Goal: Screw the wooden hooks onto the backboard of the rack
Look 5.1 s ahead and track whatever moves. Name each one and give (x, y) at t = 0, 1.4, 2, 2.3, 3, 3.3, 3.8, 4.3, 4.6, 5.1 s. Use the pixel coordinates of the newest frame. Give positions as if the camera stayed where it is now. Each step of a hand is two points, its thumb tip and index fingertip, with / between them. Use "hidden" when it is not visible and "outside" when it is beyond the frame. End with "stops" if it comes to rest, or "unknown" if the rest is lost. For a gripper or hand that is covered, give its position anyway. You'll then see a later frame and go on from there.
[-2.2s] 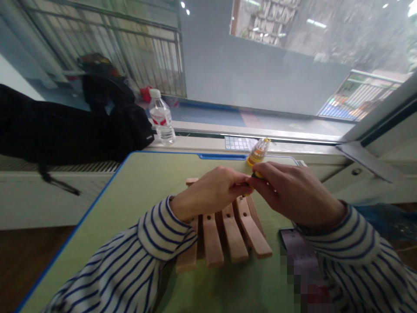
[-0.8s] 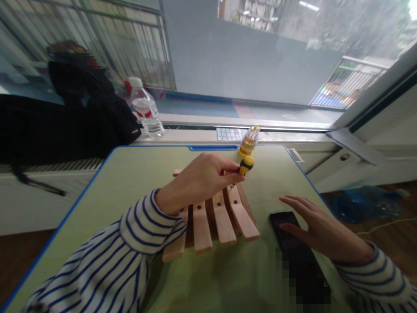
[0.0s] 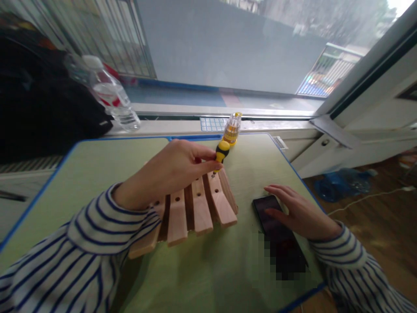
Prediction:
yellow and black screwdriver: (221, 156) (207, 156) (207, 156) (205, 154) (210, 150) (207, 150) (208, 150) (206, 151) stops
left hand: (221, 165)/(223, 165) (209, 164)/(211, 167) (210, 165)/(210, 168) (210, 164)/(210, 166) (211, 164)/(213, 163) (210, 163)/(210, 165) (208, 162)/(211, 166) stops
right hand: (270, 212)/(264, 189) (207, 152)/(201, 148) (203, 155)/(204, 144) (208, 153)/(200, 145) (203, 154)/(210, 151) (203, 155)/(206, 154) (201, 155)/(212, 156) (205, 155)/(200, 149) (202, 152)/(202, 149) (200, 154)/(202, 146)

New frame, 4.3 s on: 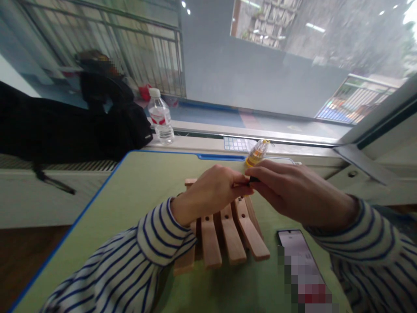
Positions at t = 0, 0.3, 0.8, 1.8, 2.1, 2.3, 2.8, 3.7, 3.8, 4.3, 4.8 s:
right hand: (256, 187)/(248, 179) (253, 184)/(248, 179) (252, 185)/(249, 176) (253, 186)/(254, 178) (255, 184)/(248, 179) (253, 182)/(250, 179) (253, 188)/(250, 179) (249, 184)/(254, 183) (249, 187)/(249, 180) (250, 182)/(252, 181) (248, 184)/(253, 179)

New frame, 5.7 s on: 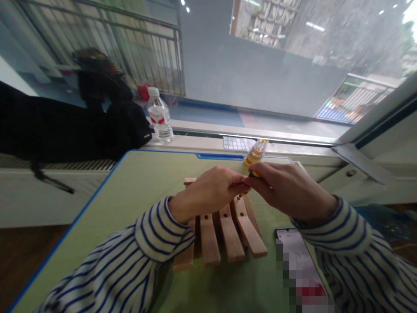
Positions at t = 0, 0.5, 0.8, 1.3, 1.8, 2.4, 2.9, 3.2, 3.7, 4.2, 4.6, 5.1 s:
right hand: (249, 183)/(259, 183) (252, 186)/(247, 176) (250, 182)/(251, 181) (249, 183)/(253, 180) (250, 183)/(250, 180) (250, 182)/(253, 180) (250, 183)/(247, 176) (249, 184)/(251, 180) (250, 190)/(251, 180) (249, 184)/(252, 182) (247, 184)/(256, 185) (253, 186)/(256, 185)

